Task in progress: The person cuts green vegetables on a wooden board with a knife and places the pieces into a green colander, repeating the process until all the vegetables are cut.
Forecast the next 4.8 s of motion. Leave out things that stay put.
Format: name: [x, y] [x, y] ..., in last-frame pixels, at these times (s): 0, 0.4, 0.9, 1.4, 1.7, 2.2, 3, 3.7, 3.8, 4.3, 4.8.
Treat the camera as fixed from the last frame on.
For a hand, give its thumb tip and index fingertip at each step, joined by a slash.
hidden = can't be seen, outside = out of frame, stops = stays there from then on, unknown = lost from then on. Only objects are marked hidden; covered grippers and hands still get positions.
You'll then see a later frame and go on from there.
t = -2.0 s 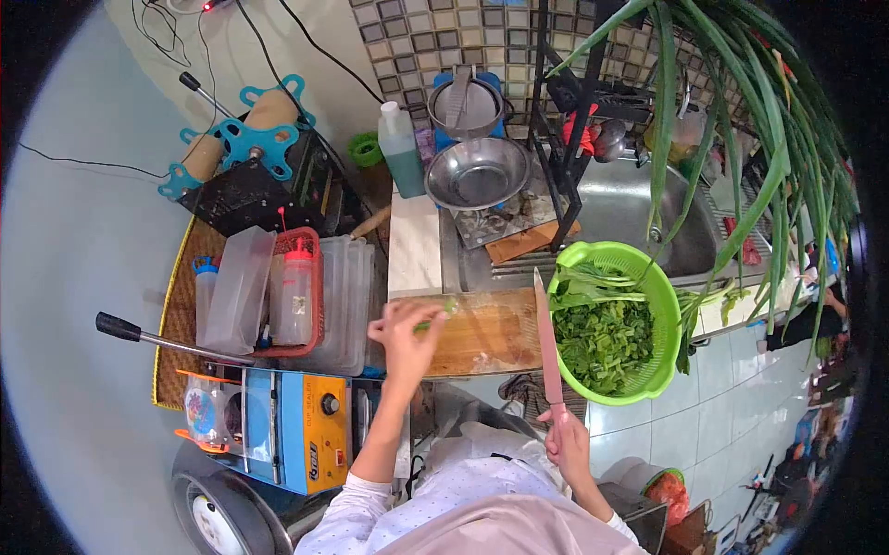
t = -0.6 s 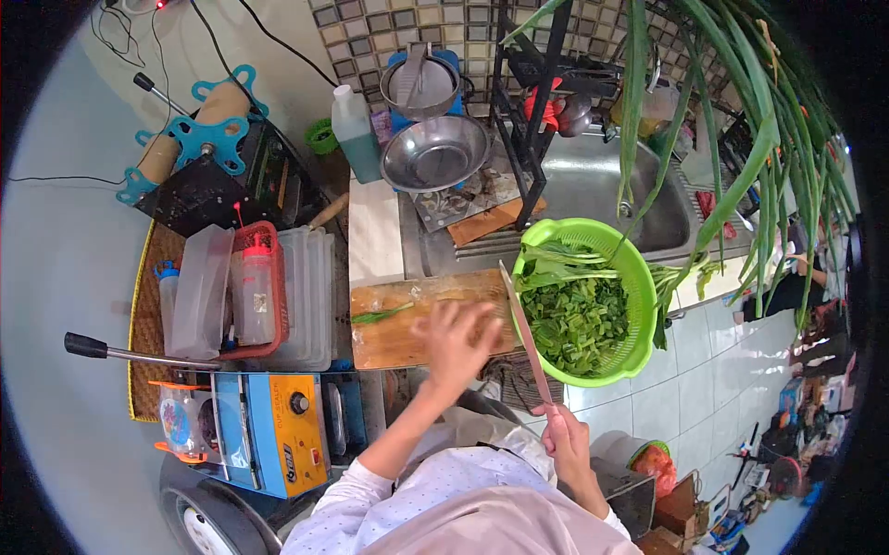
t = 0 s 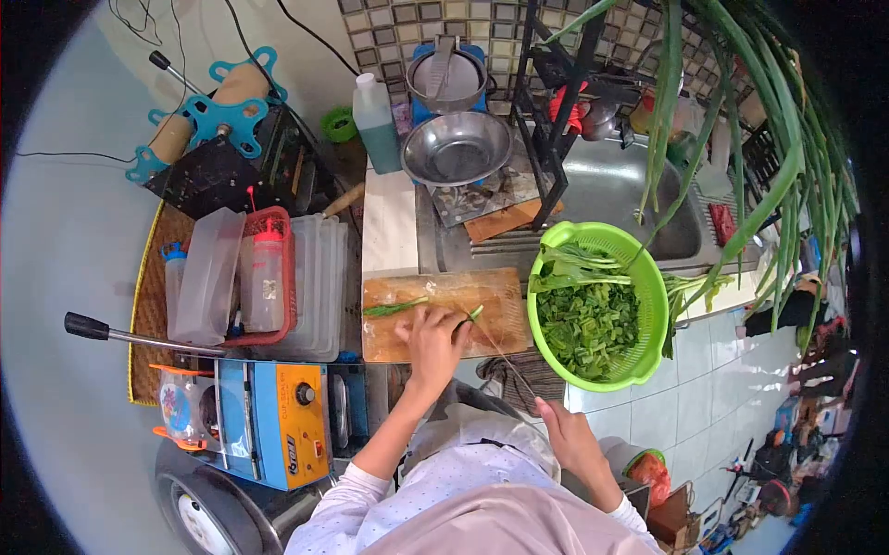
pink kitchen knife: [511, 365] [504, 361] [502, 352] [526, 358] [513, 355] [492, 363] [500, 357] [504, 359] [503, 356] [492, 342] [506, 360]
short green vegetable stalk: [465, 321] [465, 318] [463, 321] [478, 307] [477, 303] hidden hidden hidden hidden hidden hidden
slender leafy vegetable stalk: [394, 307] [394, 307] [394, 307] [394, 307] [394, 307] [394, 307] [464, 326] [468, 324] [469, 322] [463, 327] [455, 327]
left hand: [467, 327]/[462, 320] [464, 325]/[463, 321] [457, 335]/[457, 323] [479, 314]/[478, 302] [466, 315]/[471, 300] [567, 335]/[558, 312] [466, 332]/[464, 328] [468, 331]/[468, 324] [467, 332]/[468, 324] [467, 338]/[465, 334] [458, 332]/[449, 321]
right hand: [544, 406]/[540, 406] [538, 406]/[547, 414] [543, 394]/[535, 403] [556, 403]/[546, 411] [550, 412]/[542, 410] [542, 433]/[530, 428] [536, 400]/[533, 403] [539, 401]/[544, 407] [539, 399]/[542, 404] [528, 387]/[528, 386] [541, 399]/[534, 403]

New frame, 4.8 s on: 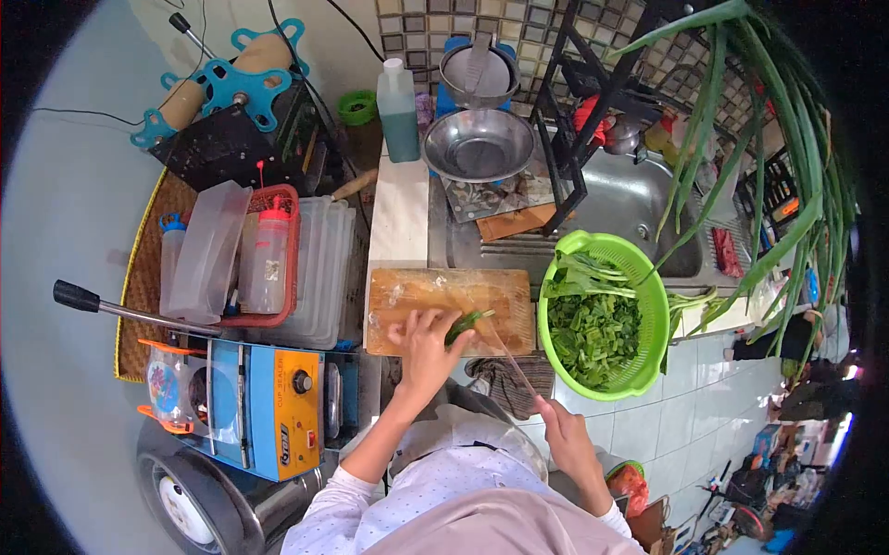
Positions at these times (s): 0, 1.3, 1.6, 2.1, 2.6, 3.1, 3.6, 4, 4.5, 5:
pink kitchen knife: [513, 362] [505, 344] [503, 367] [495, 366] [490, 358] [486, 369] [477, 356] [522, 355] [506, 369] [507, 379]
left hand: [467, 330]/[458, 318] [461, 337]/[458, 326] [460, 338]/[456, 331] [460, 339]/[457, 336] [453, 348]/[454, 339] [449, 345]/[446, 340] [450, 345]/[448, 344] [466, 336]/[457, 326] [469, 329]/[462, 307] [470, 329]/[467, 310]
right hand: [545, 403]/[536, 407] [532, 381]/[527, 387] [539, 400]/[533, 412] [533, 408]/[530, 414] [529, 392]/[522, 410] [530, 410]/[523, 419] [515, 397]/[514, 402] [549, 395]/[521, 418] [541, 396]/[513, 422] [539, 405]/[515, 432]

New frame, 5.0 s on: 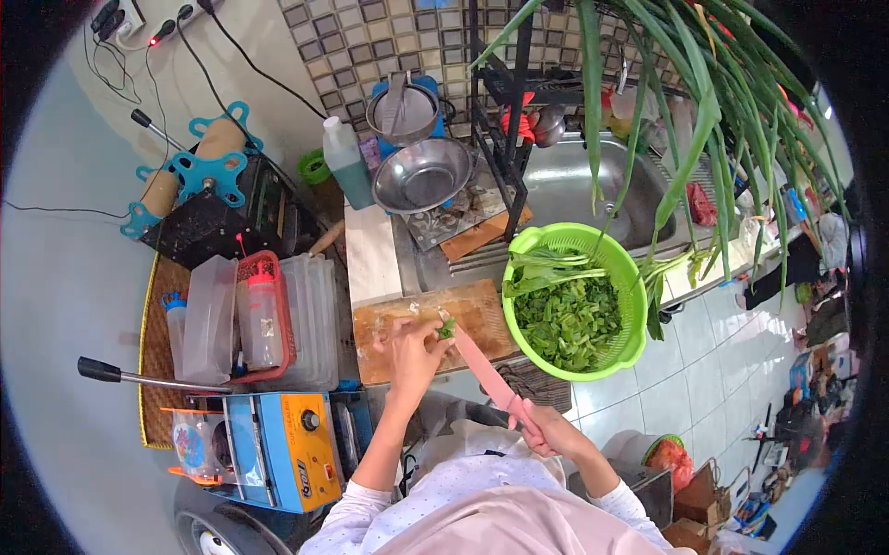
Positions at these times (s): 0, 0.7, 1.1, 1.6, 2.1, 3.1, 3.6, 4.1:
pink kitchen knife: [490, 380] [633, 353] [635, 359] [617, 343] [495, 340] [486, 360] [476, 345] [473, 353]
broad-leafed green vegetable stalk: hidden hidden [561, 266] [537, 218] [410, 342] [393, 366] stops
left hand: [447, 342]/[440, 326] [585, 310]/[580, 308] [560, 280]/[555, 283] [546, 232]/[537, 224] [420, 342]/[413, 335] [446, 331]/[443, 327] stops
right hand: [526, 398]/[511, 429] [642, 407]/[614, 417] [642, 408]/[613, 419] [628, 396]/[601, 411] [532, 381]/[523, 400] [519, 392]/[524, 395] [519, 383]/[518, 388] [516, 388]/[517, 395]

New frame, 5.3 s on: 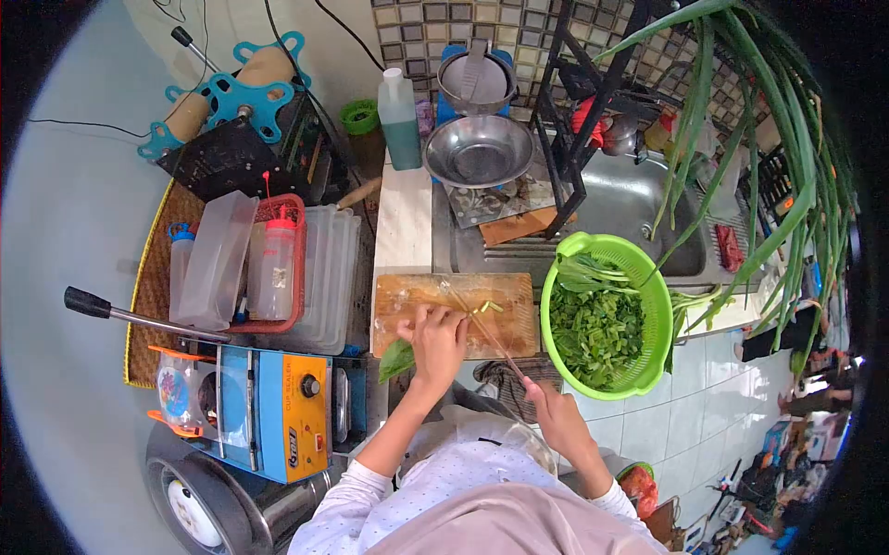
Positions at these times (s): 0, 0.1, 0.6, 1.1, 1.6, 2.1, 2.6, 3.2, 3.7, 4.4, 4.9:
pink kitchen knife: [497, 345] [496, 346] [489, 342] [490, 340] [491, 345] [483, 336] [490, 344] [482, 336] [481, 345] [475, 342] [489, 342]
broad-leafed green vegetable stalk: [408, 351] [408, 350] [408, 352] [404, 355] [405, 355] [404, 357] [406, 356] [406, 360] [450, 325] stops
left hand: [463, 322]/[462, 318] [462, 322]/[461, 318] [462, 324]/[462, 320] [461, 325]/[459, 321] [460, 326]/[457, 320] [457, 332]/[455, 323] [459, 329]/[456, 324] [459, 334]/[457, 326] [451, 332]/[446, 324] stops
right hand: [532, 387]/[528, 388] [533, 389]/[527, 389] [520, 379]/[520, 380] [521, 375]/[516, 374] [526, 384]/[524, 388] [513, 369]/[514, 373] [525, 382]/[523, 387] [512, 371]/[517, 378] [519, 381]/[518, 386] [503, 373]/[510, 382] [525, 382]/[523, 390]

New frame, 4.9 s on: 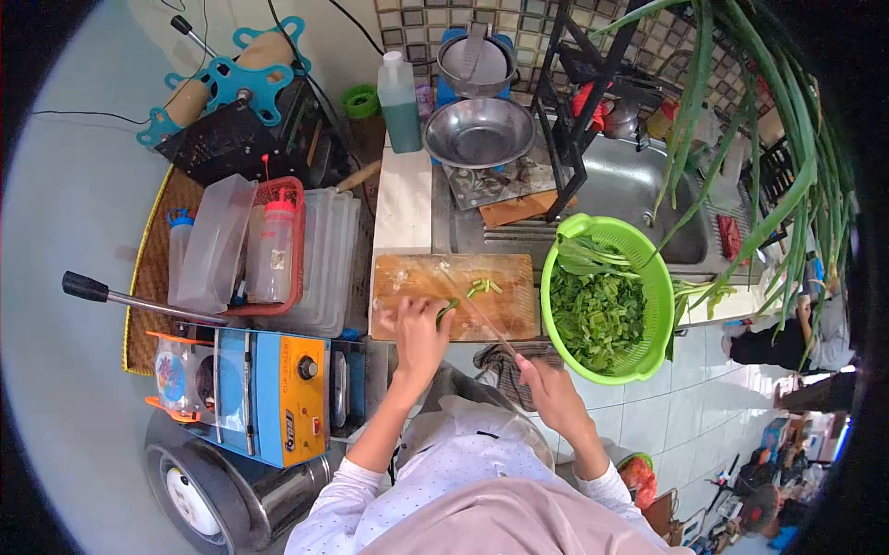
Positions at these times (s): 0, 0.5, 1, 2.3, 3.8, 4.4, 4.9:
pink kitchen knife: [489, 323] [483, 331] [486, 334] [480, 333] [476, 330] [468, 320] [478, 328]
broad-leafed green vegetable stalk: [446, 311] [452, 295] [450, 294] [456, 297] [457, 300] [459, 300] [466, 301]
right hand: [525, 363]/[523, 372] [523, 368]/[525, 380] [524, 370]/[522, 372] [520, 370]/[516, 370] [516, 369]/[518, 376] [501, 352]/[502, 356] [515, 365]/[516, 374]

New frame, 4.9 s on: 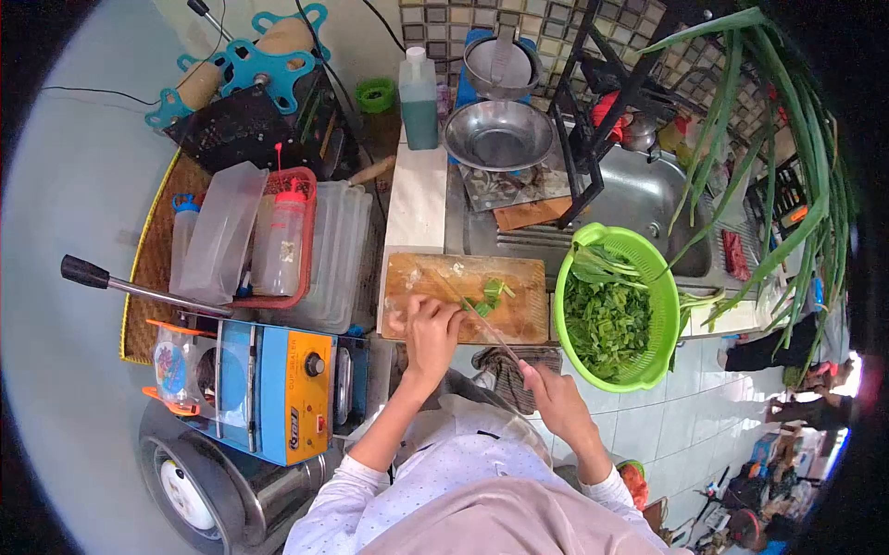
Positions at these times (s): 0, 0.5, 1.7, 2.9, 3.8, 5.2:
pink kitchen knife: [492, 332] [486, 337] [480, 344] [475, 346] [470, 337] [508, 350]
left hand: [461, 316]/[458, 309] [457, 319]/[457, 313] [451, 325]/[449, 323] [443, 328]/[441, 324] [438, 328]/[434, 326] [479, 324]/[463, 296]
right hand: [527, 370]/[526, 378] [518, 376]/[528, 384] [514, 382]/[519, 392] [513, 383]/[514, 388] [507, 370]/[511, 382] [537, 375]/[519, 398]

